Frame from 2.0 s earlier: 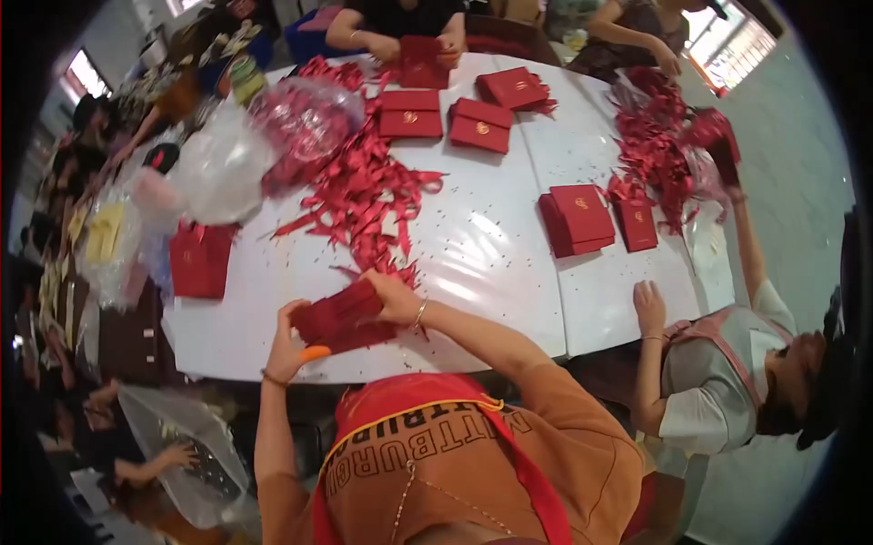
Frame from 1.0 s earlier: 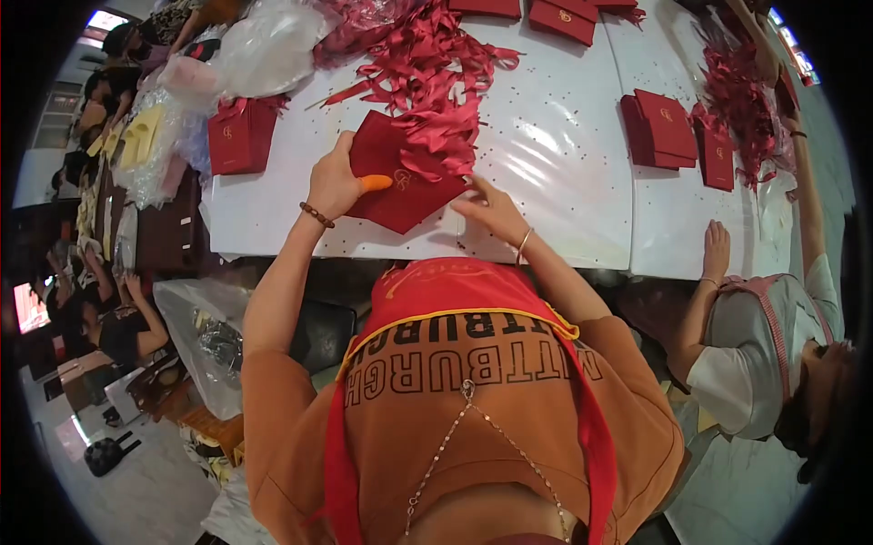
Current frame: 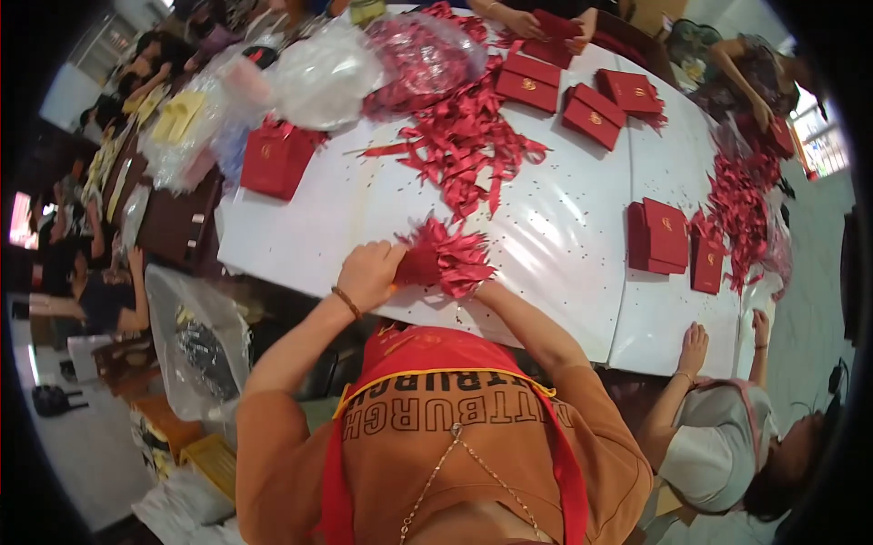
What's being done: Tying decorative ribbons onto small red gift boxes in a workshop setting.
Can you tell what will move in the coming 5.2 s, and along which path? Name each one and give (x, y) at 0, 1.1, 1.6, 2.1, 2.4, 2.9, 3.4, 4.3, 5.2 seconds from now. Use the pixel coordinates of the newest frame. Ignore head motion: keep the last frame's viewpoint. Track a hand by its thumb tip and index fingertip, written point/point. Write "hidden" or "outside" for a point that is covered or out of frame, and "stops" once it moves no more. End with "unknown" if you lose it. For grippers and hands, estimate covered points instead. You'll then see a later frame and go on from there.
stack of red gift bags with ribbons: (434, 262) (282, 283) (258, 245) (263, 234) (256, 237) (249, 238) (248, 226) stops
stack of flat red gift bags without ribbons: (593, 116) (593, 116) (593, 116) (593, 116) (593, 116) (593, 116) (593, 116) (575, 122) (553, 211)
left hand: (393, 277)/(402, 253) (262, 273)/(269, 258) (243, 233)/(251, 230) (248, 219)/(255, 218) (242, 222)/(250, 219) (227, 221)/(228, 195) (407, 190)/(414, 175) (503, 263)/(516, 247) (529, 229)/(524, 218)
right hand: (434, 262)/(428, 244) (286, 275)/(285, 255) (272, 231)/(284, 217) (299, 159)/(303, 148) (286, 159)/(280, 150) (339, 163)/(337, 153) (570, 175)/(572, 171) (580, 131)/(590, 144) (551, 230)/(549, 227)

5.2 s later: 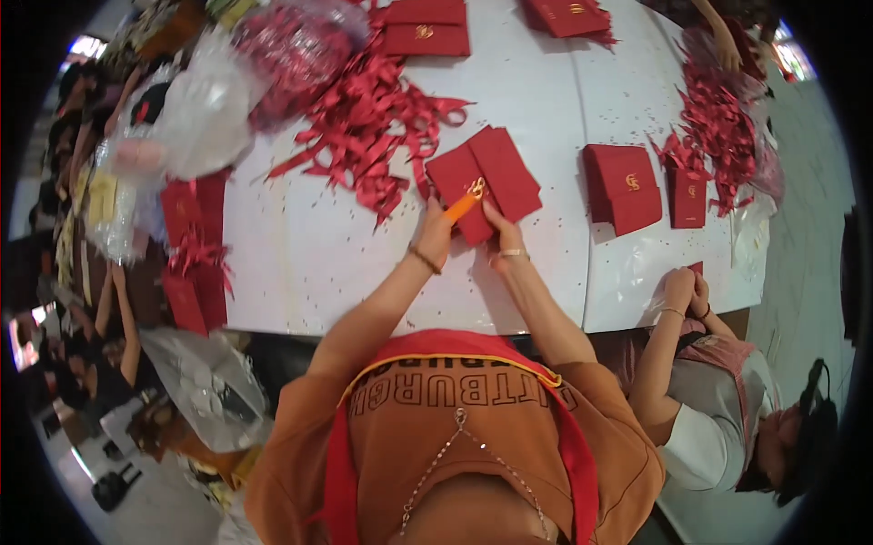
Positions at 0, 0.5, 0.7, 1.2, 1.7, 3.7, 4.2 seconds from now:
stack of flat red gift bags without ribbons: (483, 183) (427, 298) (438, 293) (434, 284) stops
clear plastic bag of red ribbons: (300, 48) (300, 48) (300, 48) (280, 48) (281, 59) (281, 93) (281, 93)
left hand: (461, 206)/(455, 191) (434, 286)/(457, 259) (447, 281)/(463, 250) (369, 44)/(387, 10) (297, 94)/(286, 98) (362, 203)/(388, 183) (354, 217)/(384, 194)
right hand: (486, 202)/(486, 193) (451, 266)/(462, 216) (451, 270)/(452, 223) (445, 268)/(450, 231) (447, 266)/(449, 230) (451, 265)/(453, 230) (450, 261)/(455, 222)

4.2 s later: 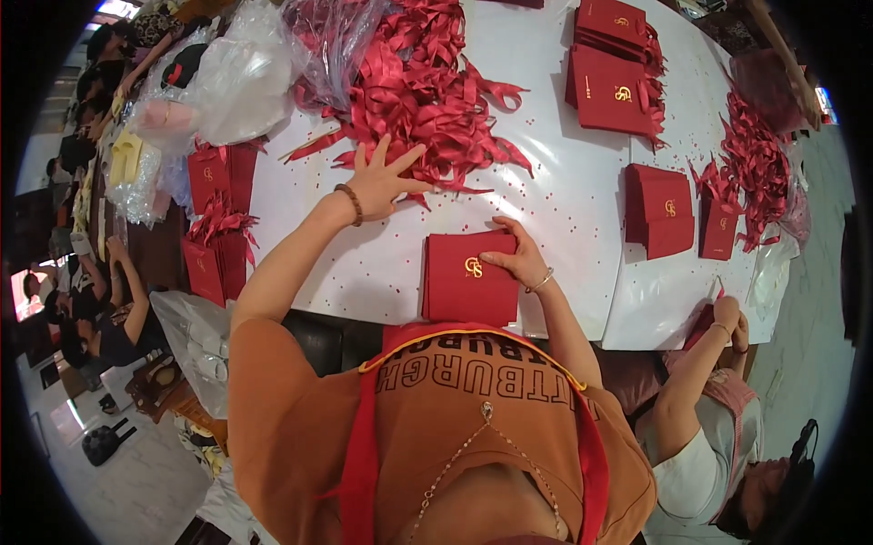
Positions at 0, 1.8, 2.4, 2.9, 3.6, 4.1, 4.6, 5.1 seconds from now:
stack of flat red gift bags without ribbons: (471, 278) (482, 338) stops
red satin ribbon: hidden (363, 301) (370, 300) (374, 299) (376, 293) (379, 299) (433, 280) (420, 269)
left hand: (392, 203)/(426, 183) (439, 251)/(445, 244) (459, 276)/(462, 271) (465, 269)/(466, 264) (461, 260)/(460, 257) (464, 264)/(464, 248) (454, 258)/(447, 256) (444, 213)/(443, 217)
right hand: (484, 259)/(493, 221) (481, 274)/(489, 247) (480, 282)/(488, 258) (482, 281)/(479, 258) (476, 271)/(471, 249) (476, 275)/(469, 253) (465, 284)/(472, 272) (462, 279)/(467, 263)

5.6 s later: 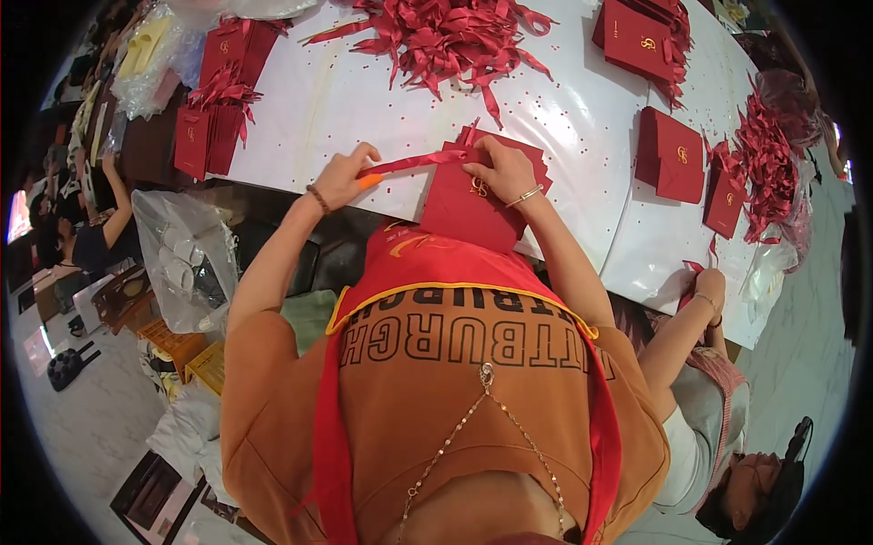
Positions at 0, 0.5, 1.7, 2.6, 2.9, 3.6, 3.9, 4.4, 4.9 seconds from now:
red gift bag with gold logo: (482, 189) (480, 189) (477, 188) (478, 191) (481, 191) (476, 189) (471, 186) (469, 186) (453, 175)
red satin ribbon: (416, 161) (413, 147) (469, 145) (437, 145) (438, 147) (454, 178) (461, 171) (467, 178) (492, 116)
left hand: (374, 180)/(372, 167) (340, 149)/(361, 111) (481, 156)/(478, 152) (486, 173)/(493, 160) (490, 171)/(493, 160) (490, 153)/(485, 158) (483, 112)/(476, 112) (498, 136)/(488, 140) (476, 93)/(487, 96)
right hand: (466, 167)/(480, 149) (465, 166)/(478, 149) (497, 184)/(507, 168) (499, 180)/(504, 167) (500, 182)/(506, 169) (495, 178)/(499, 166) (495, 181)/(501, 170) (482, 186)/(493, 169) (497, 176)/(514, 164)

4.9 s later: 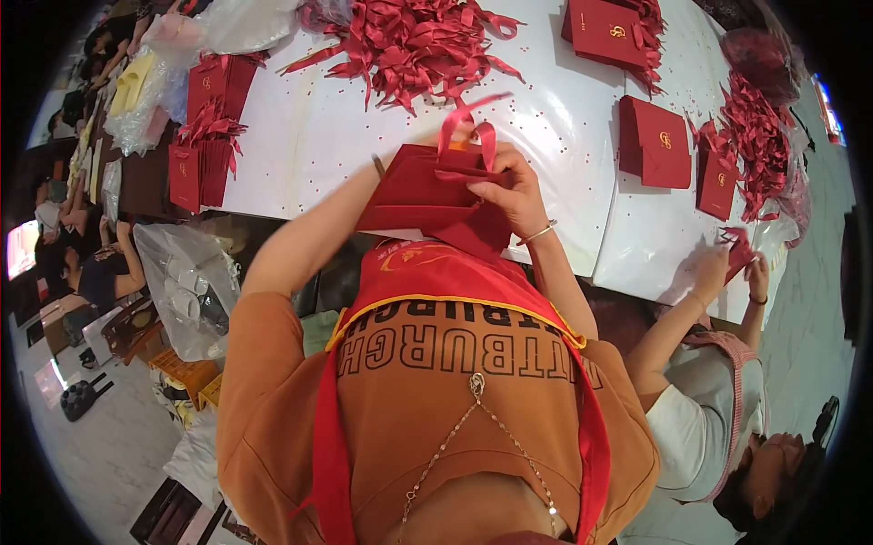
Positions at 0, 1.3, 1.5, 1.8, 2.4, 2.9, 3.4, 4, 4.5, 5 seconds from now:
red gift bag with gold logo: (431, 188) (467, 200) (464, 201) (467, 198) (469, 198) stops
red satin ribbon: (464, 125) (506, 144) (509, 144) (511, 143) (504, 142) (508, 143) (505, 143) (508, 143) stops
red satin ribbon: hidden (415, 135) (445, 128) (443, 113) (393, 163) (393, 162) (390, 163) (392, 161) (396, 163) (399, 163)
left hand: (446, 104)/(459, 106) (383, 153)/(390, 144) (438, 133)/(441, 128) (439, 120)/(436, 117) (455, 173)/(457, 169) (456, 175)/(459, 169) (455, 170)/(458, 156) (456, 168)/(457, 147) (455, 168)/(459, 143) (457, 172)/(465, 145)
right hand: (473, 185)/(489, 171) (483, 190)/(487, 173) (465, 189)/(471, 167) (466, 191)/(478, 157) (469, 181)/(476, 157) (469, 180)/(473, 158) (469, 181)/(468, 160) stops

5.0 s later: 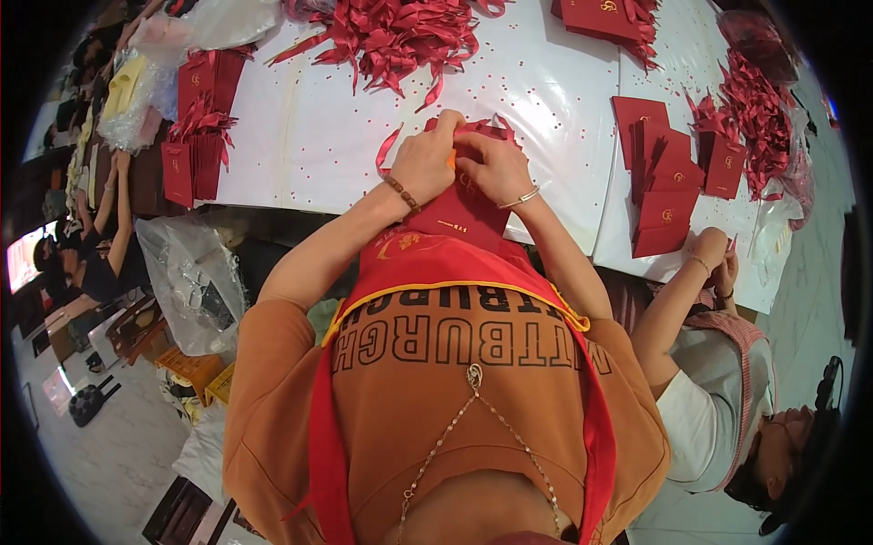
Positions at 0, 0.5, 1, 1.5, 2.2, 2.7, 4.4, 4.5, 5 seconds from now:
red satin ribbon: (387, 144) (405, 158) (415, 158) (416, 153) (373, 134) (427, 157) (409, 164) (410, 165) (410, 157)
left hand: (448, 151)/(455, 124) (440, 132)/(420, 135) (448, 115)/(442, 120) (383, 165)/(377, 157) (292, 118)/(298, 104) (455, 114)/(468, 97) (478, 166)/(474, 161) stops
right hand: (461, 163)/(457, 142) (448, 167)/(459, 156) (443, 169)/(451, 160) (453, 163)/(468, 150) (452, 167)/(467, 153) (452, 166)/(462, 151) (488, 171)/(492, 154) stops

